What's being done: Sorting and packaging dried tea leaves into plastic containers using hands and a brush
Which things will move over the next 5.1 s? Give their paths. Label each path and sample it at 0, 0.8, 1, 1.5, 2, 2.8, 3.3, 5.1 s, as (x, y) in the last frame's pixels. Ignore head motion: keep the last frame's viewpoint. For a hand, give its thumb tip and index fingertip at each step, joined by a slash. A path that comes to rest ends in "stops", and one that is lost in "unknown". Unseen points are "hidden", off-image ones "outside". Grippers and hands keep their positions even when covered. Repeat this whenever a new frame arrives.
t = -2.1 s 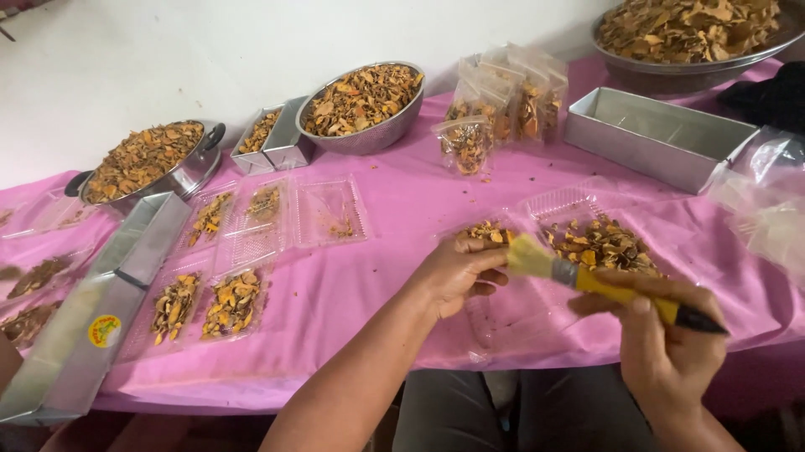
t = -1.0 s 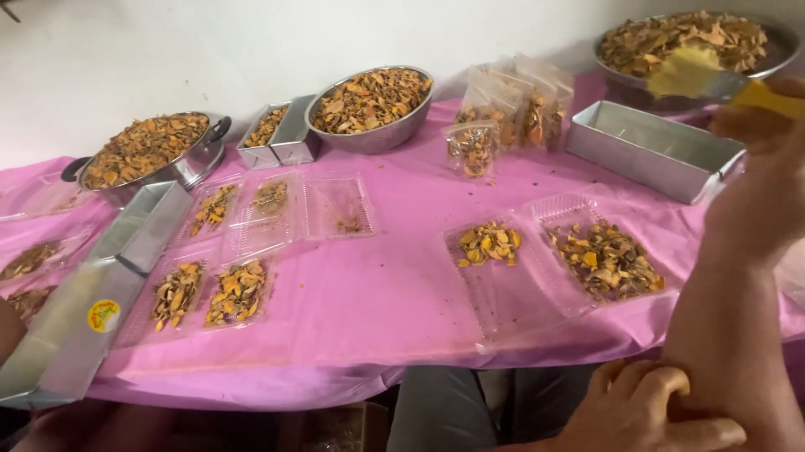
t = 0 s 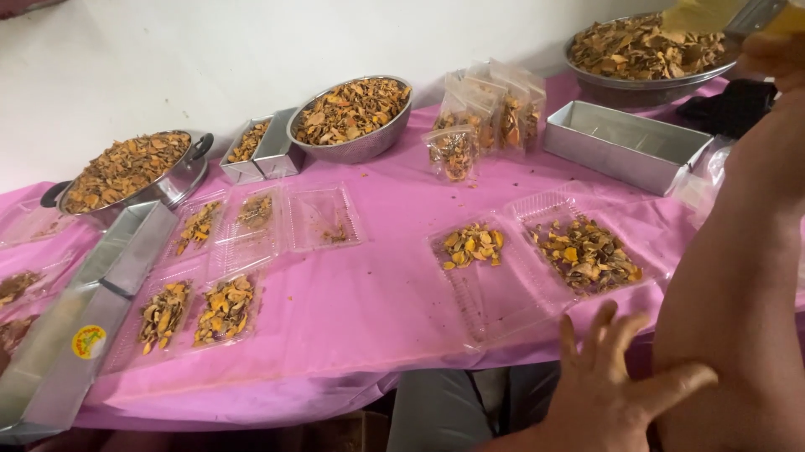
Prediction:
yellow-handled brush: (748, 18) (734, 17) (687, 115) (580, 211) (590, 208) (570, 228) (597, 208) (561, 247)
clear plastic clamshell container with dried pieces: (533, 266) (533, 266) (533, 266) (523, 258) (516, 258) (518, 260) (517, 259) (510, 249)
left hand: (712, 436)/(709, 361) (719, 449)/(739, 404) (595, 353)/(621, 316) (526, 326)/(559, 298) (513, 330)/(552, 301) (509, 319)/(536, 302) (516, 326)/(533, 304) (447, 289)/(441, 249)
right hand: outside/(759, 43) (772, 83)/(744, 67) (784, 66)/(702, 90) (595, 197)/(594, 199) (602, 189)/(607, 198) (572, 216)/(576, 219) (608, 203)/(612, 202) outside/(781, 156)

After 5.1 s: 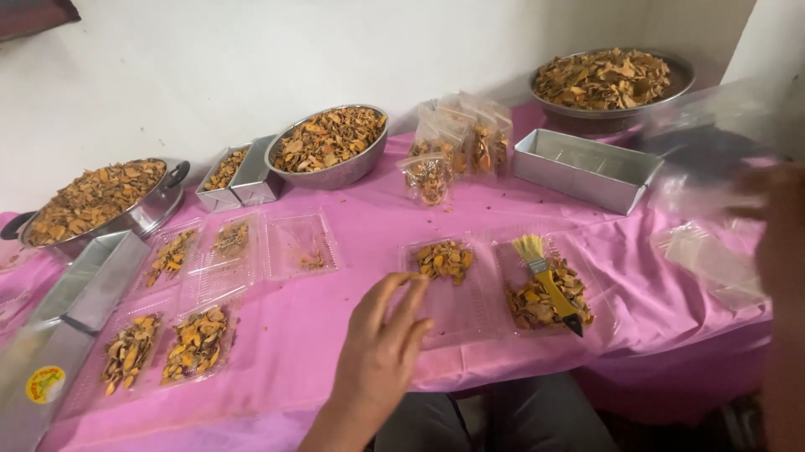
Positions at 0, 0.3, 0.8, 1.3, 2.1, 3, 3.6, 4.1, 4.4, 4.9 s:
clear plastic clamshell container with dried pieces: (501, 286) (501, 286) (501, 286) (501, 286) (486, 273) (471, 289) (447, 252) stops
small clear zip bag: (711, 163) (512, 292) (488, 361) (450, 364) (386, 307) (376, 298) (424, 288) (484, 278) (494, 277) (510, 268)
left hand: (433, 318)/(427, 278) (535, 353)/(533, 284) (498, 427)/(487, 337) (487, 432)/(419, 313) (424, 348)/(362, 263) (409, 337)/(349, 259) (450, 340)/(398, 238) (511, 333)/(460, 222) (518, 335)/(480, 237) (485, 326)/(473, 222)
right hand: (772, 182)/(742, 180) (570, 297)/(553, 281) (501, 347)/(483, 333) (484, 327)/(468, 306) (532, 324)/(525, 323) (533, 375)/(501, 370) (585, 274)/(561, 279) (502, 267)/(491, 262) (480, 290)/(465, 276) (510, 266)/(492, 246)

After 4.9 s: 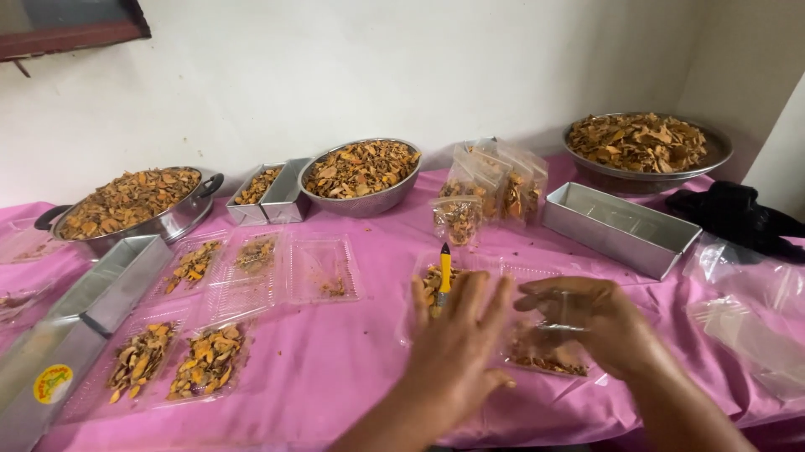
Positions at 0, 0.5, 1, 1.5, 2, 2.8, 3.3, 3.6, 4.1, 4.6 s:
small clear zip bag: (541, 324) (555, 304) (505, 332) (434, 318) (442, 309) (488, 301) (517, 299) (521, 297) (515, 264) (539, 300)
left hand: (513, 384)/(512, 274) (455, 302)/(463, 282) (509, 363)/(492, 289) (479, 347)/(466, 269) (492, 347)/(483, 255) (508, 324)/(507, 241) (508, 321)/(522, 243) (536, 322)/(513, 233) (531, 278)/(459, 195) (516, 268)/(516, 233)
right hand: (541, 321)/(523, 299) (573, 311)/(555, 292) (509, 320)/(497, 311) (543, 350)/(524, 319) (534, 335)/(519, 315) (536, 312)/(529, 288) (539, 298)/(527, 272) (555, 283)/(532, 255) (563, 262)/(558, 229) (567, 265)/(546, 230)

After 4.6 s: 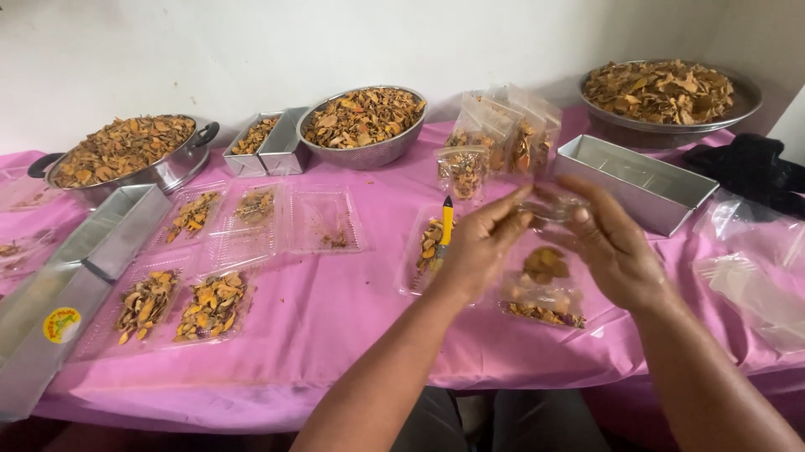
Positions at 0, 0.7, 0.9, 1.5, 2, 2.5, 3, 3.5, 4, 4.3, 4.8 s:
small clear zip bag: (546, 251) (487, 236) (470, 239) (472, 245) (471, 250) (506, 245) (514, 241) (508, 231) (520, 239) (523, 247) (526, 233)
left hand: (524, 219)/(526, 183) (483, 210)/(494, 191) (470, 206)/(475, 189) (468, 209)/(473, 191) (477, 213)/(484, 196) (507, 213)/(516, 198) (513, 214)/(520, 191) (500, 201)/(498, 171) (507, 200)/(502, 164) (518, 207)/(512, 173) (555, 256)/(521, 191)
right hand: (578, 215)/(559, 179) (576, 239)/(568, 206) (561, 310)/(537, 279) (558, 307)/(535, 289) (553, 252)/(545, 242) (538, 241)/(532, 220) (543, 237)/(541, 219) (549, 213)/(534, 188) (546, 240)/(551, 225) (547, 258)/(549, 252) (517, 239)/(510, 227)

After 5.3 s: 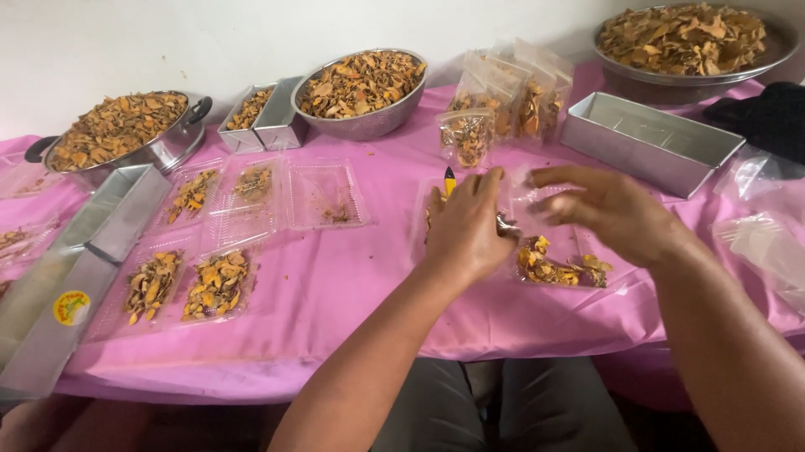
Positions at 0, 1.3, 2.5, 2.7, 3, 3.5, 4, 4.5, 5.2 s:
small clear zip bag: (513, 213) (507, 205) (529, 201) (532, 206) (536, 207) (483, 210) (490, 208) (496, 210) (527, 206)
left hand: (513, 239)/(500, 172) (502, 214)/(504, 196) (543, 218)/(517, 164) (540, 227)/(518, 169) (540, 230)/(521, 173) (496, 232)/(468, 166) (511, 235)/(472, 174) (512, 233)/(479, 180) (508, 213)/(507, 179)
right hand: (533, 215)/(526, 192) (539, 213)/(534, 183) (547, 226)/(536, 181) (546, 228)/(539, 220) (546, 228)/(527, 215) (585, 277)/(558, 256) (542, 268)/(526, 245) (545, 229)/(539, 219) (546, 187)/(533, 164)

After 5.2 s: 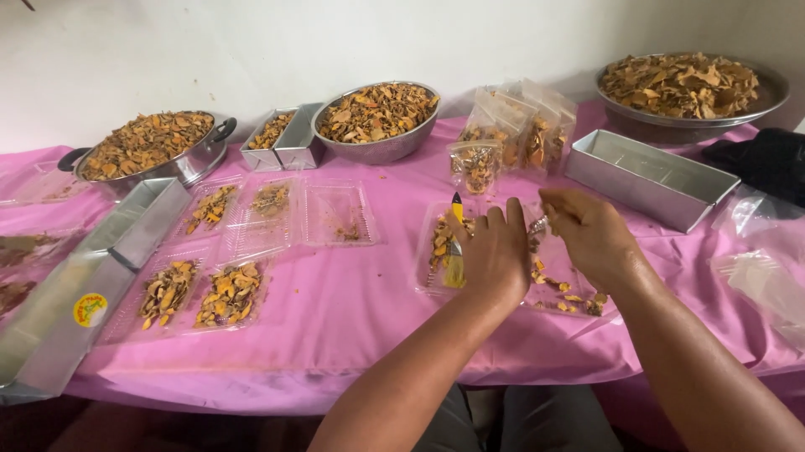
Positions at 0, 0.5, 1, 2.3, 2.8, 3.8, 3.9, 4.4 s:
small clear zip bag: (531, 234) (532, 231) (536, 225) (494, 241) (509, 246) (536, 244) (538, 241) (539, 235)
left hand: (513, 240)/(512, 208) (551, 256)/(515, 198) (562, 248)/(529, 197) (496, 266)/(482, 223) (516, 272)/(496, 224) (554, 265)/(520, 221) (559, 265)/(523, 225) (565, 257)/(527, 206)
right hand: (550, 216)/(537, 194) (547, 209)/(543, 209) (541, 246)/(533, 223) (595, 299)/(562, 280) (591, 299)/(565, 308) (565, 227)/(551, 205) (565, 225)/(555, 204) (550, 250)/(538, 239)

